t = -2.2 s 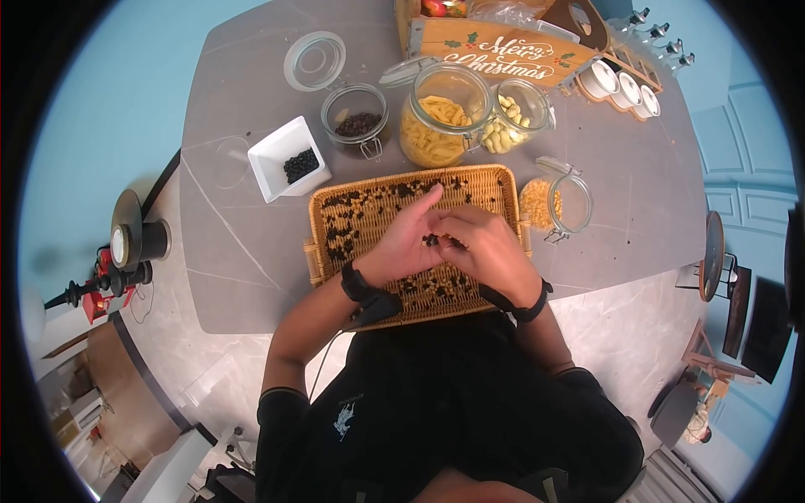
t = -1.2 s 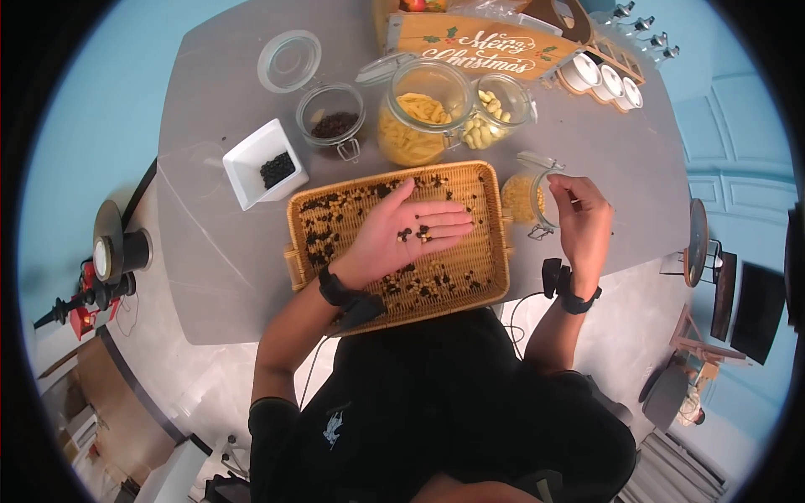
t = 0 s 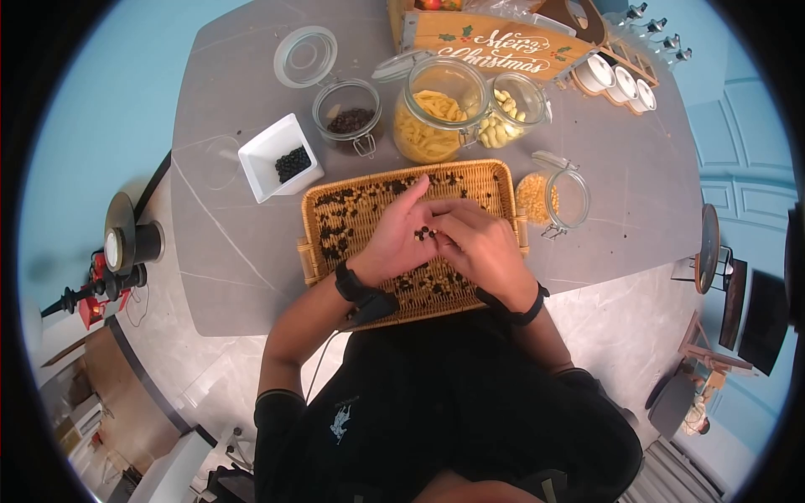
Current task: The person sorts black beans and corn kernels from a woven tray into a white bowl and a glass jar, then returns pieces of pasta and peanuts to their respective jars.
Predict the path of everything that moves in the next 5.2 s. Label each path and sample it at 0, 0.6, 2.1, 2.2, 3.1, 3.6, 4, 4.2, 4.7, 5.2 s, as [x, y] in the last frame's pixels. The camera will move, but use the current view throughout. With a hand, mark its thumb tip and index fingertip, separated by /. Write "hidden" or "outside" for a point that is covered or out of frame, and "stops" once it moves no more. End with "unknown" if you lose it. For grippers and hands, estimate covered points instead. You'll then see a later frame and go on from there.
left hand: [422, 176]/[475, 205] [420, 172]/[477, 205] [440, 198]/[462, 190] [441, 205]/[461, 189] [433, 205]/[466, 175] [440, 215]/[462, 170] [418, 200]/[465, 176] [410, 191]/[458, 178] [355, 154]/[361, 196] [356, 153]/[361, 192]
right hand: [446, 239]/[439, 224] [530, 198]/[530, 189] [557, 197]/[561, 186] [543, 199]/[547, 187] [509, 203]/[510, 195] [500, 208]/[501, 197] [474, 229]/[477, 205] [458, 244]/[462, 196] [418, 269]/[410, 201] [451, 249]/[453, 218]

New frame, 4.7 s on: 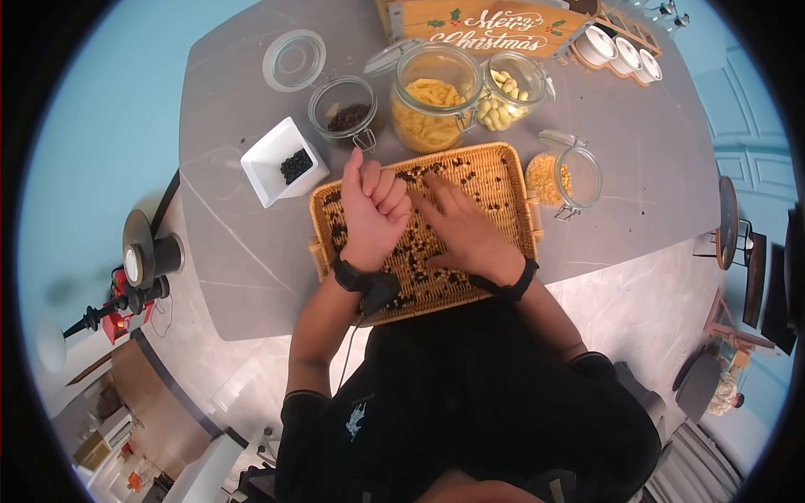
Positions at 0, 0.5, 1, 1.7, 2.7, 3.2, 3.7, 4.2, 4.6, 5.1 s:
left hand: [355, 150]/[364, 192] [356, 149]/[365, 187] [360, 149]/[369, 184] [366, 150]/[374, 183] [366, 149]/[373, 185] [369, 150]/[374, 185] stops
right hand: [431, 260]/[416, 192] [462, 237]/[462, 205] [436, 258]/[428, 220] [437, 259]/[443, 221] [441, 306]/[420, 239] [456, 249]/[478, 187] [438, 298]/[430, 238] [452, 271]/[445, 220] [449, 273]/[447, 223] [452, 266]/[450, 218]

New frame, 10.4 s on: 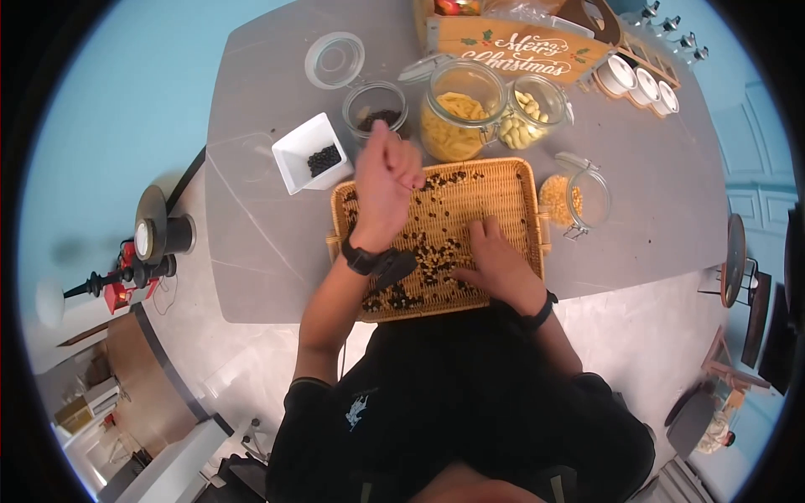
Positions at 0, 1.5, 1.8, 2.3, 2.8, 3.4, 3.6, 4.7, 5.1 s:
left hand: [374, 123]/[382, 163] [459, 173]/[494, 200] [460, 169]/[495, 192] stops
right hand: [460, 274]/[472, 234] [469, 228]/[461, 198] [482, 225]/[476, 197] [490, 222]/[486, 199] [492, 219]/[484, 202] [491, 227]/[485, 205] [484, 229]/[482, 206] [479, 223]/[481, 212] [475, 230]/[474, 214]

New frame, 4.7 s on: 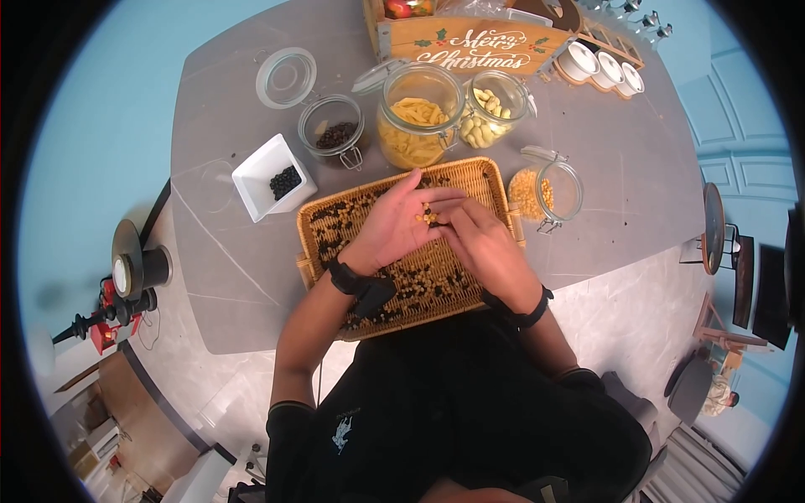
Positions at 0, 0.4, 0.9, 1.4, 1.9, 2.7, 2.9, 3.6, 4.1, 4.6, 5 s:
small handful of corn kernels: [426, 216] [428, 220] [430, 222] [427, 225] [429, 226] [428, 220] [412, 214] [407, 202] [419, 217] stops
pinch of black beans: [436, 225] [437, 228] [441, 230] [438, 234] [445, 227] [456, 215] [414, 211] hidden hidden hidden hidden
left hand: [415, 168]/[464, 193] [418, 173]/[465, 197] [414, 171]/[466, 196] [418, 175]/[469, 198] [425, 178]/[471, 203] [417, 173]/[461, 192] [411, 179]/[445, 187] [383, 158]/[431, 160] [393, 161]/[458, 180] stops
right hand: [448, 230]/[449, 219] [445, 238]/[441, 222] [444, 239]/[441, 217] [443, 242]/[435, 219] [442, 242]/[436, 229] [460, 215]/[452, 204] [414, 218]/[406, 201] [388, 196]/[370, 180] [431, 216]/[431, 202] [444, 223]/[441, 209] [440, 229]/[434, 217]

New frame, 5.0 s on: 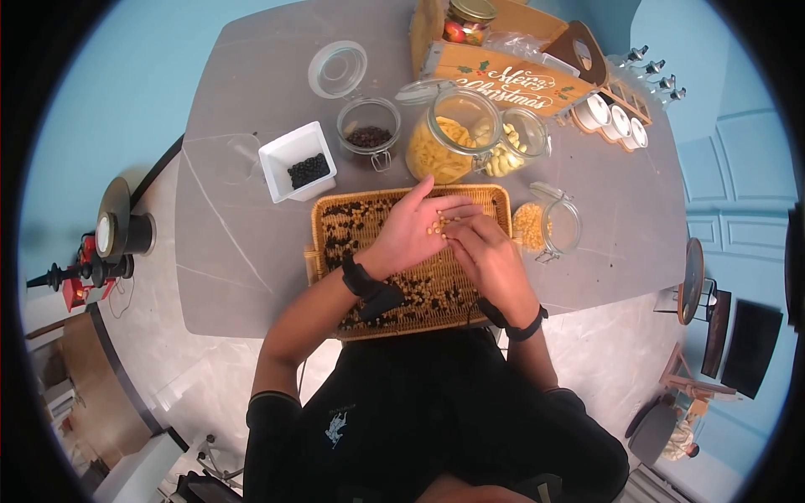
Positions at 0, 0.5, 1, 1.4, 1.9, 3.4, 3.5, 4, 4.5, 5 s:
small handful of corn kernels: [438, 226] [424, 228] [429, 217] [450, 226] [562, 226] hidden hidden hidden hidden hidden
left hand: [426, 175]/[475, 201] [449, 213]/[465, 195] [441, 207]/[460, 192] [451, 201]/[485, 200] [564, 198]/[568, 206] [433, 170]/[462, 186] [433, 174]/[463, 189] [461, 207]/[485, 226] [458, 198]/[489, 222] [461, 193]/[499, 222]
right hand: [456, 243]/[453, 231] [410, 208]/[408, 199] [454, 234]/[447, 217] [497, 274]/[496, 267] [493, 316]/[493, 301] [408, 305]/[400, 294] [415, 299]/[408, 292] [463, 257]/[458, 230] [485, 245]/[480, 224] [476, 242]/[474, 229]

